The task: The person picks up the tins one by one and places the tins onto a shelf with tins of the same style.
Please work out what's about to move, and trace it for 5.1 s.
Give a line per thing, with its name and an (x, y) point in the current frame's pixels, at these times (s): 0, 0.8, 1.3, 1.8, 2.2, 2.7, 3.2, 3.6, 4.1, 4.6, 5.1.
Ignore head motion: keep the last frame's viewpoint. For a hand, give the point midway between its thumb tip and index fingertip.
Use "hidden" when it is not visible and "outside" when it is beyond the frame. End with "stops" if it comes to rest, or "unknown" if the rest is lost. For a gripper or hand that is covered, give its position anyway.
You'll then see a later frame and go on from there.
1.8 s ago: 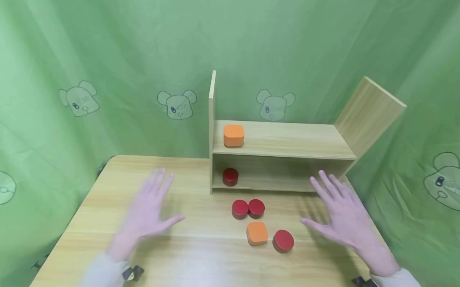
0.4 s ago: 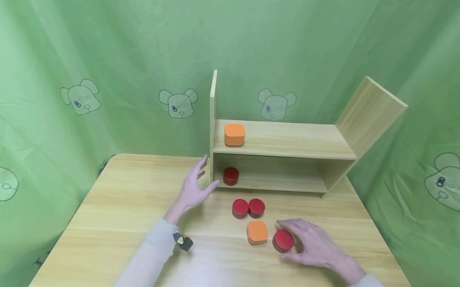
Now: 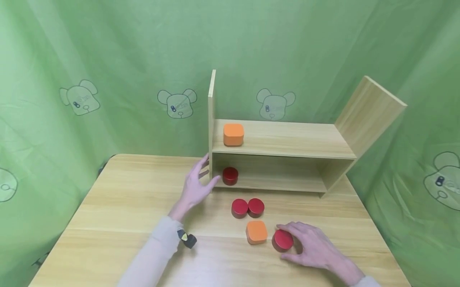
round red tin: (282, 240) (283, 240) (282, 229) (280, 217) (275, 209) (265, 196) (257, 186) (250, 181) (248, 178) stops
right hand: (289, 240) (291, 239) (291, 229) (289, 216) (283, 206) (274, 195) (266, 186) (260, 180) (258, 178) (261, 178) (270, 187)

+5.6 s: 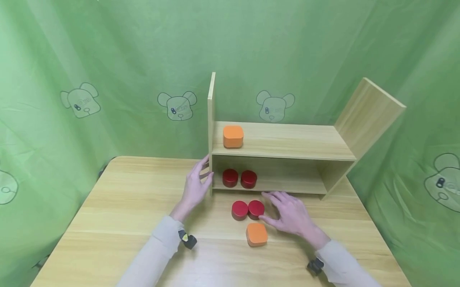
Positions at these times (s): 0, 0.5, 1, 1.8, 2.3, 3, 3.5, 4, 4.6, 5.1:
round red tin: (256, 210) (256, 210) (256, 210) (259, 210) (266, 209) (271, 199) (273, 189) (271, 184) (269, 181) (268, 180)
right hand: (272, 204) (270, 208) (266, 209) (269, 209) (277, 208) (282, 197) (283, 189) (282, 184) (279, 180) (278, 179)

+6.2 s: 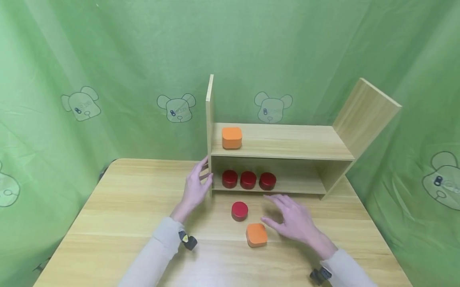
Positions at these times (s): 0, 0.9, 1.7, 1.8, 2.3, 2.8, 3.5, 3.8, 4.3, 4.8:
square orange tin: (257, 234) (257, 234) (256, 235) (257, 235) (259, 230) (260, 212) (260, 191) (260, 183) (262, 162) (259, 145)
right hand: (273, 206) (267, 233) (266, 233) (266, 233) (268, 227) (270, 211) (271, 191) (271, 182) (271, 163) (270, 147)

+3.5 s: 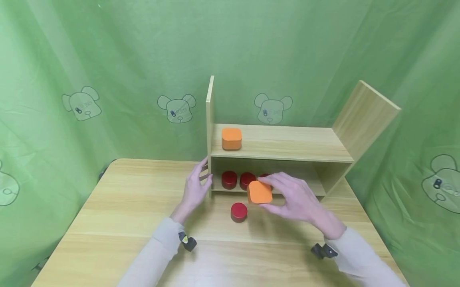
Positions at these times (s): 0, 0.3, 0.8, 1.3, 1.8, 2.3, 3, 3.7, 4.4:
square orange tin: (259, 192) (260, 184) (261, 163) (258, 146) (258, 141) stops
right hand: (270, 192) (270, 183) (271, 164) (270, 148) (269, 141) (268, 139) (267, 138) (277, 143) (285, 162)

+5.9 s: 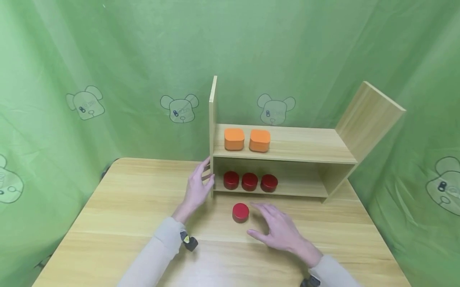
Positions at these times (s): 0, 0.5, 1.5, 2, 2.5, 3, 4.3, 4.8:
round red tin: (241, 213) (241, 213) (240, 213) (241, 213) (247, 216) (261, 217) (287, 207) (292, 200)
right hand: (260, 216) (256, 213) (250, 210) (251, 210) (257, 213) (271, 214) (298, 205) (301, 200)

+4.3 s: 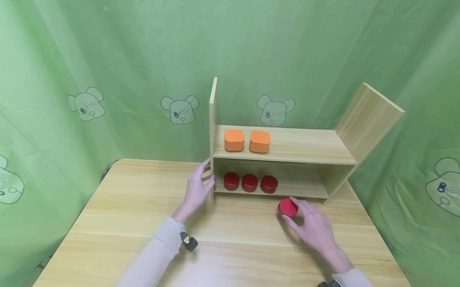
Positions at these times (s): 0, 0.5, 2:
round red tin: (287, 208) (292, 201) (289, 187)
right hand: (298, 206) (301, 201) (299, 186)

